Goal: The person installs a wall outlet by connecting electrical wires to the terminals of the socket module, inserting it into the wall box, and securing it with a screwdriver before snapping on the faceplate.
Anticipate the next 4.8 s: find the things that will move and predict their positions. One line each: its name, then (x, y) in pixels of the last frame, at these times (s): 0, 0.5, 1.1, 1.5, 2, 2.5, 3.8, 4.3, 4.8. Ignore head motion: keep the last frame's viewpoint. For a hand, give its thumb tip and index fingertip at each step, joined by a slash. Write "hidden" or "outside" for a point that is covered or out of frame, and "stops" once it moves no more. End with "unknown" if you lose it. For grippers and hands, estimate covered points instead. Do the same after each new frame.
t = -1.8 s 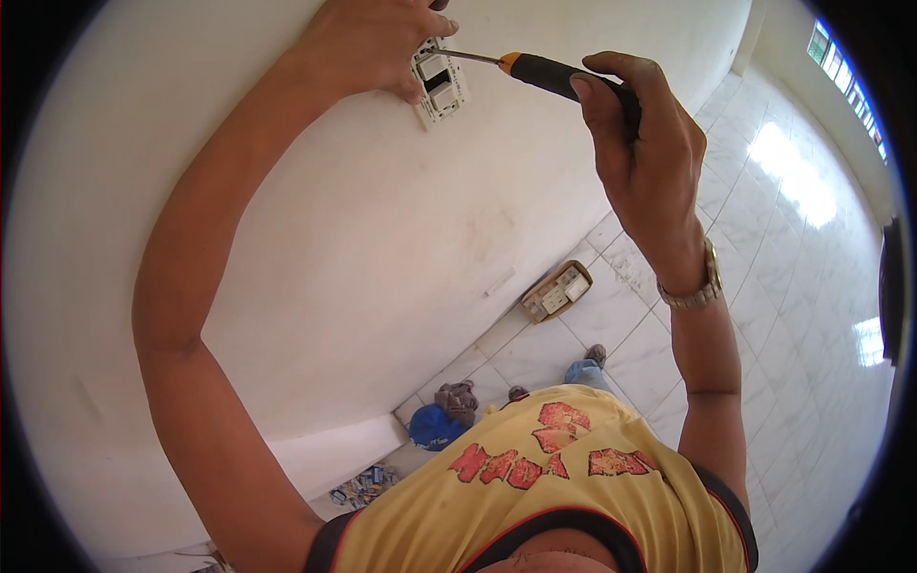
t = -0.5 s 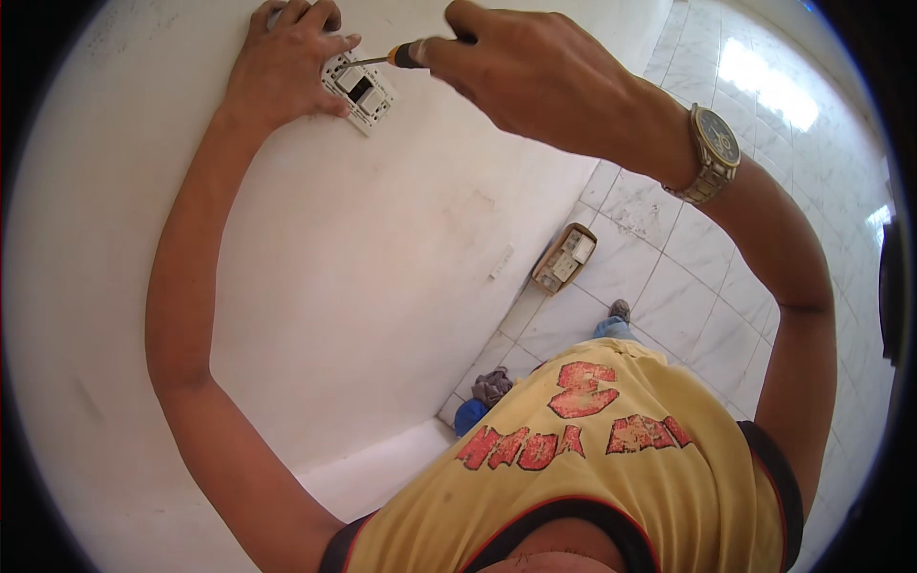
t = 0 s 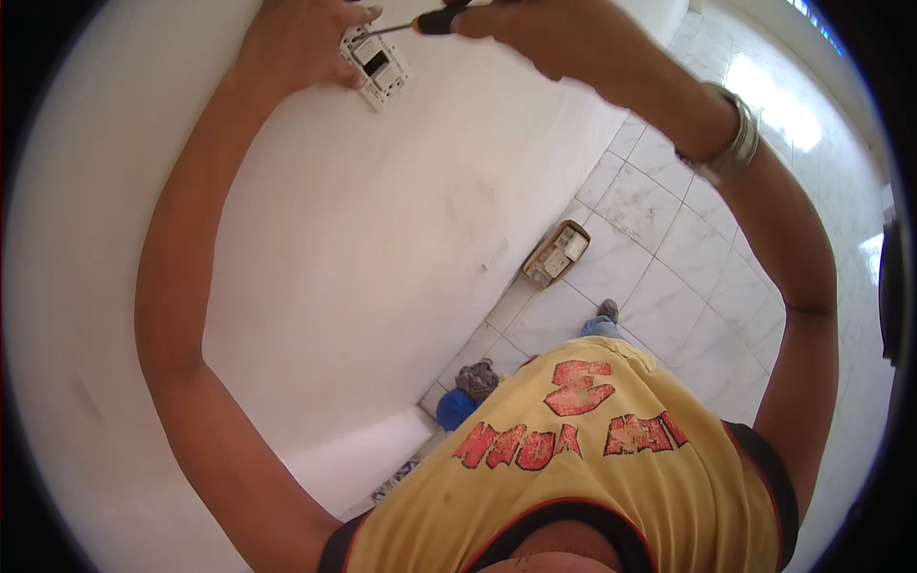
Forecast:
black and orange screwdriver: (433, 23) (432, 39) (440, 28) (432, 37) (547, 72) (583, 152) (456, 66) (450, 76) (445, 67)
left hand: (358, 75)/(366, 15) (399, 147)/(393, 111) (402, 147)/(404, 119) (413, 143)/(414, 120) (351, 153)/(346, 120) (361, 129)/(302, 58) (372, 113)/(319, 42) (370, 114)/(321, 43) (368, 117)/(317, 51)
right hand: (470, 36)/(471, 26) (472, 53)/(444, 24) (495, 47)/(472, 21) (472, 56)/(441, 29) (587, 94)/(560, 78) (619, 179)/(591, 151) (496, 96)/(487, 66) (486, 110)/(482, 82) (490, 99)/(481, 72)

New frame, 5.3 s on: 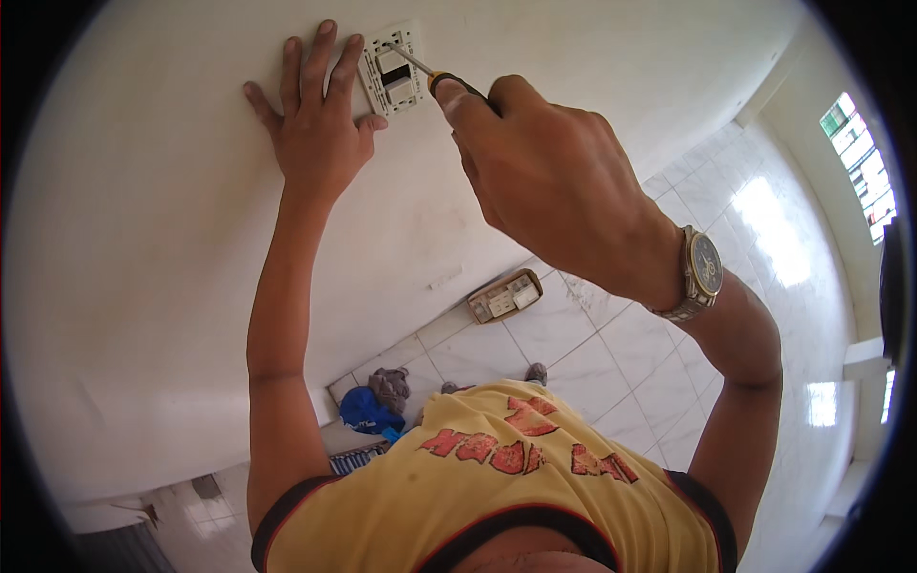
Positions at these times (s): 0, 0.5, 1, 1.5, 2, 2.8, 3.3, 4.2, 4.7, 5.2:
black and orange screwdriver: (441, 83) (450, 84) (441, 87) (448, 88) (471, 182) (469, 170) (476, 168) (480, 165) stops
left hand: (378, 116)/(362, 41) (377, 111)/(362, 37) (380, 112)/(361, 41) (378, 116)/(359, 42) (415, 140)/(439, 142) (417, 116)/(439, 128) (383, 143)/(373, 121) (358, 130)/(383, 42) (362, 129)/(357, 37) (359, 123)/(346, 46)
right hand: (487, 151)/(477, 110) (501, 150)/(485, 115) (483, 127)/(476, 99) (484, 126)/(449, 81) (491, 200)/(491, 173) (491, 197)/(492, 168) (502, 208)/(494, 181) (498, 213)/(495, 179) (500, 210)/(502, 168) (503, 204)/(500, 175)

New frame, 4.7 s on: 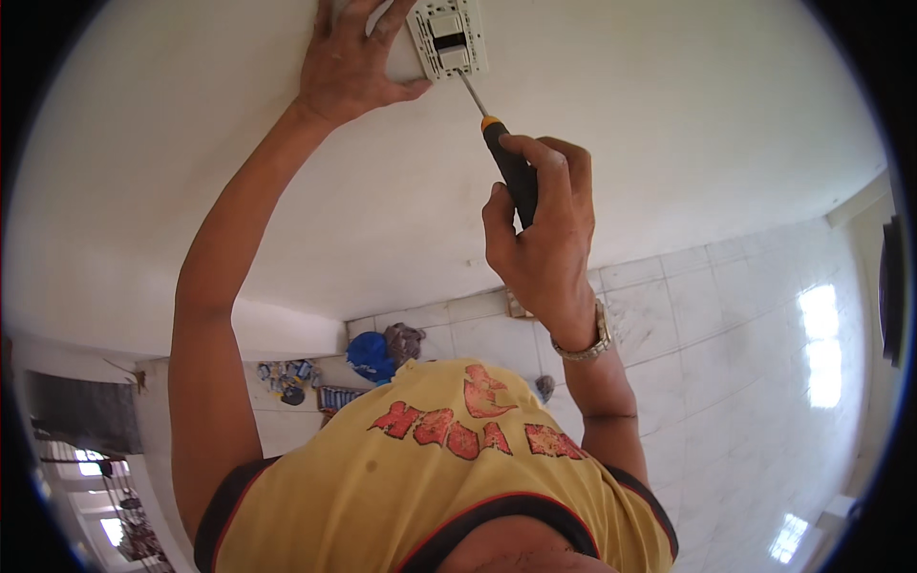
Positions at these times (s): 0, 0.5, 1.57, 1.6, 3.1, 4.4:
right hand: (508, 185)/(512, 139) (515, 180)/(512, 147) (496, 173)/(509, 151) (496, 174)/(508, 152) (514, 170)/(515, 138) (502, 165)/(516, 140)

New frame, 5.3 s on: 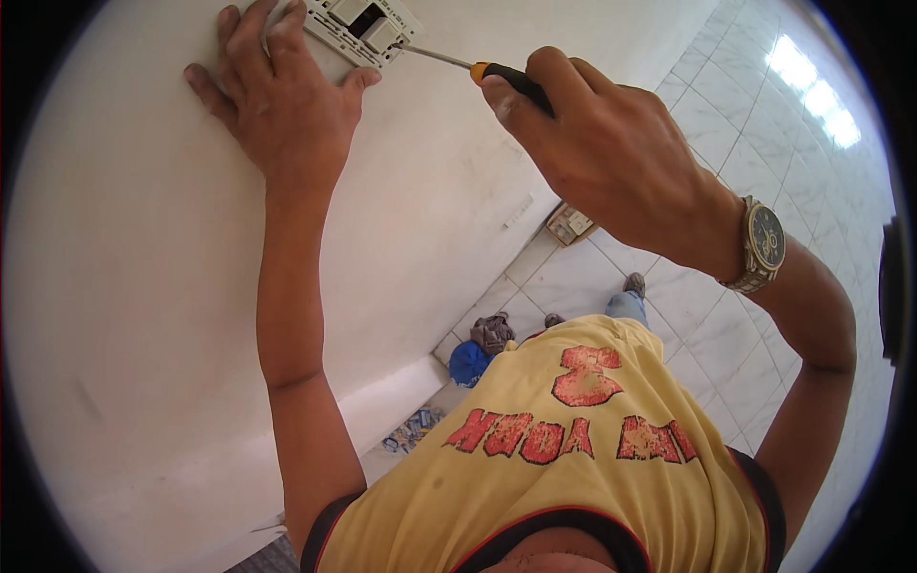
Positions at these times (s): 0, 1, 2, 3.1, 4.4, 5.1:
black and orange screwdriver: (490, 74) (493, 72) (541, 85) (488, 35) (620, 126) (606, 323)
left hand: (377, 67)/(311, 3) (358, 59)/(303, 4) (379, 63)/outside (373, 58)/outside (440, 161)/(393, 137) (601, 310)/(608, 309)
right hand: (536, 116)/(502, 85) (543, 128)/(518, 87) (600, 118)/(578, 77) (536, 71)/(514, 38) (666, 172)/(635, 128) (594, 254)/(598, 252)

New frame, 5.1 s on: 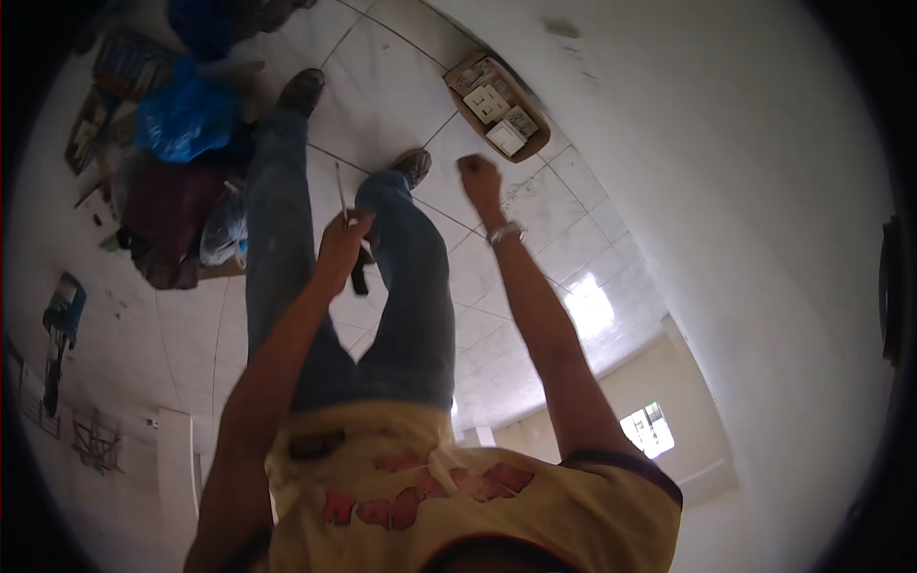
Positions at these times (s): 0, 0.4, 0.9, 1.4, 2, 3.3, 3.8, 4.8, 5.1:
black and orange screwdriver: (350, 233) (348, 230) (383, 251) (77, 431) hidden hidden hidden hidden hidden
white plastic faceplate: (486, 103) (483, 93) (426, 247) (267, 323) hidden hidden hidden hidden hidden
left hand: (369, 220)/(372, 224) (373, 221)/(377, 220) (397, 187)/(426, 204) unknown
right hand: (458, 160)/(459, 163) (467, 97)/(494, 93) (466, 248)/(448, 228) unknown

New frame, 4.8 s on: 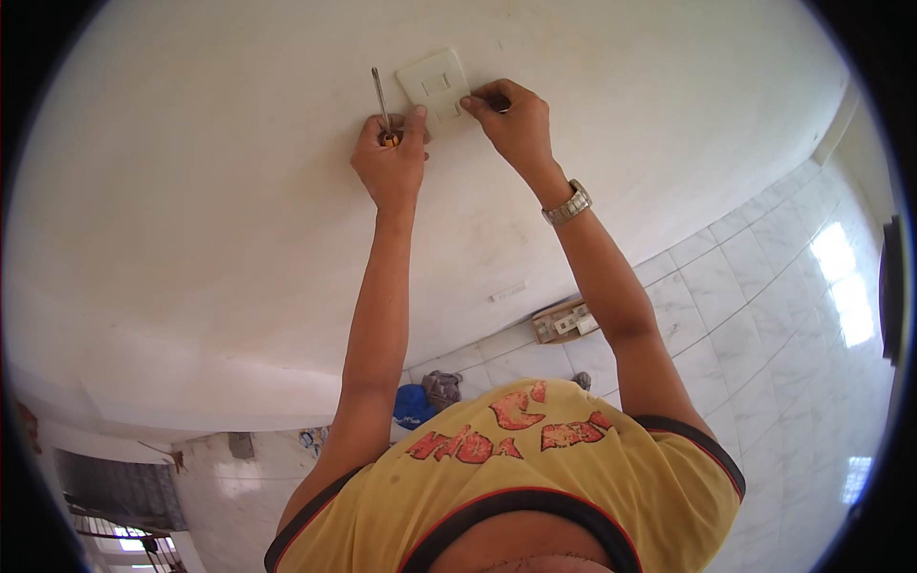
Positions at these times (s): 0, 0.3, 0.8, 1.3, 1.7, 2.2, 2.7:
black and orange screwdriver: (390, 139) (390, 136) (377, 109) (401, 158) (396, 148) (383, 115) (410, 188)
left hand: (422, 113)/(413, 129) (419, 107)/(409, 128) (411, 81)/(395, 110) (433, 133)/(417, 159) (427, 118)/(413, 144) (411, 81)/(401, 112) (394, 158)/(418, 178)
right hand: (466, 102)/(478, 100) (465, 100)/(480, 100) (440, 60)/(468, 63) (465, 119)/(485, 116) (462, 98)/(482, 101) (444, 64)/(470, 70) (469, 151)/(480, 148)

